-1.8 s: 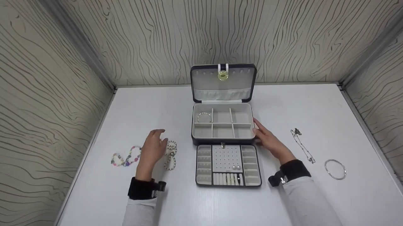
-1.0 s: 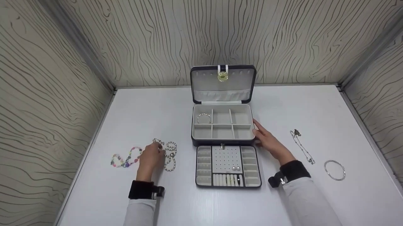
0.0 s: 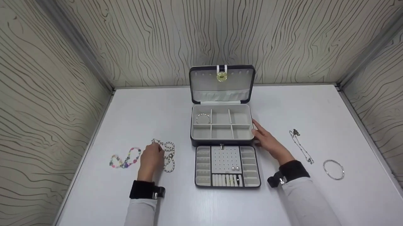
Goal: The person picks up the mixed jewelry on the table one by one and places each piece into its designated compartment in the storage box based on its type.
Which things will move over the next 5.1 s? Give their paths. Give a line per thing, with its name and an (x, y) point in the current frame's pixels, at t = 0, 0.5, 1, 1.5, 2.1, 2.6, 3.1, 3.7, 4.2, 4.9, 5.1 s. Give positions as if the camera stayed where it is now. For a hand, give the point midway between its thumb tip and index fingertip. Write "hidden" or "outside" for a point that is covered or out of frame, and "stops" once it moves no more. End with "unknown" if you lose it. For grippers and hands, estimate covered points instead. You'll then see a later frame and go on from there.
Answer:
white pearl necklace: (169, 156) (168, 155) (169, 147) (178, 128) (200, 118) (203, 126) (201, 131) (205, 133) (208, 133) (208, 134) (204, 132)
left hand: (168, 158) (166, 152) (169, 140) (178, 120) (201, 110) (205, 116) (204, 125) (210, 137) (209, 141) (213, 140) (209, 134)

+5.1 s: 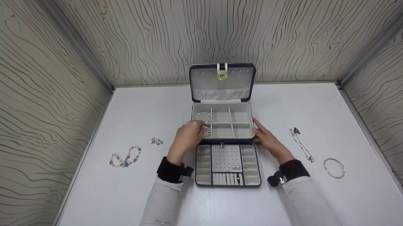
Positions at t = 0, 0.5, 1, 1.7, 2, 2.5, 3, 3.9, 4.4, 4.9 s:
colorful bead necklace: (125, 159) (125, 159) (125, 159) (123, 157) (123, 157) (124, 157) (133, 146) (158, 130) (186, 114) (213, 106)
left hand: (209, 133) (183, 136) (153, 152) (139, 160) (139, 160) (139, 158) (136, 151) (157, 117) (185, 101) (216, 95)

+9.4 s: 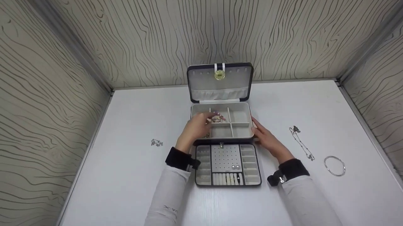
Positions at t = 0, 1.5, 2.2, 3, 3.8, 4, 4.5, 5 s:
silver bangle: (335, 166) (335, 166) (335, 166) (335, 166) (335, 166) (333, 164) (332, 165) (327, 170)
left hand: (218, 124) (197, 130) stops
right hand: (257, 127) (257, 127) (261, 137) (324, 157) (331, 162) (331, 164) (333, 166) (335, 169)

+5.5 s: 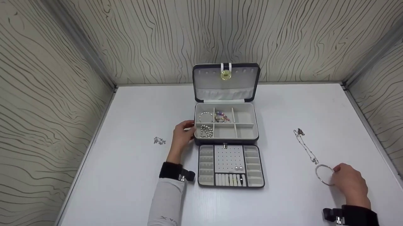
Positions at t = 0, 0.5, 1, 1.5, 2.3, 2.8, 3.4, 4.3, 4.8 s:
silver bangle: (326, 175) (320, 165) (292, 142) (268, 127) (229, 127) (224, 129) (223, 133) stops
right hand: (339, 179) (334, 170) (305, 148) (279, 133) (241, 129) (234, 133) (232, 135) (234, 140) (233, 135)

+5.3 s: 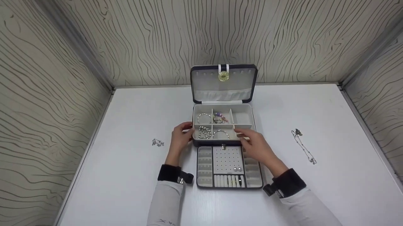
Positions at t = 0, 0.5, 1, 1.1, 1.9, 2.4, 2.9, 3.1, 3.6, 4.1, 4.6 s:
right hand: (243, 139) (284, 145) (309, 157) (309, 158) (306, 159) (305, 159) (304, 157) (302, 154) (305, 149) (308, 136) (310, 133)

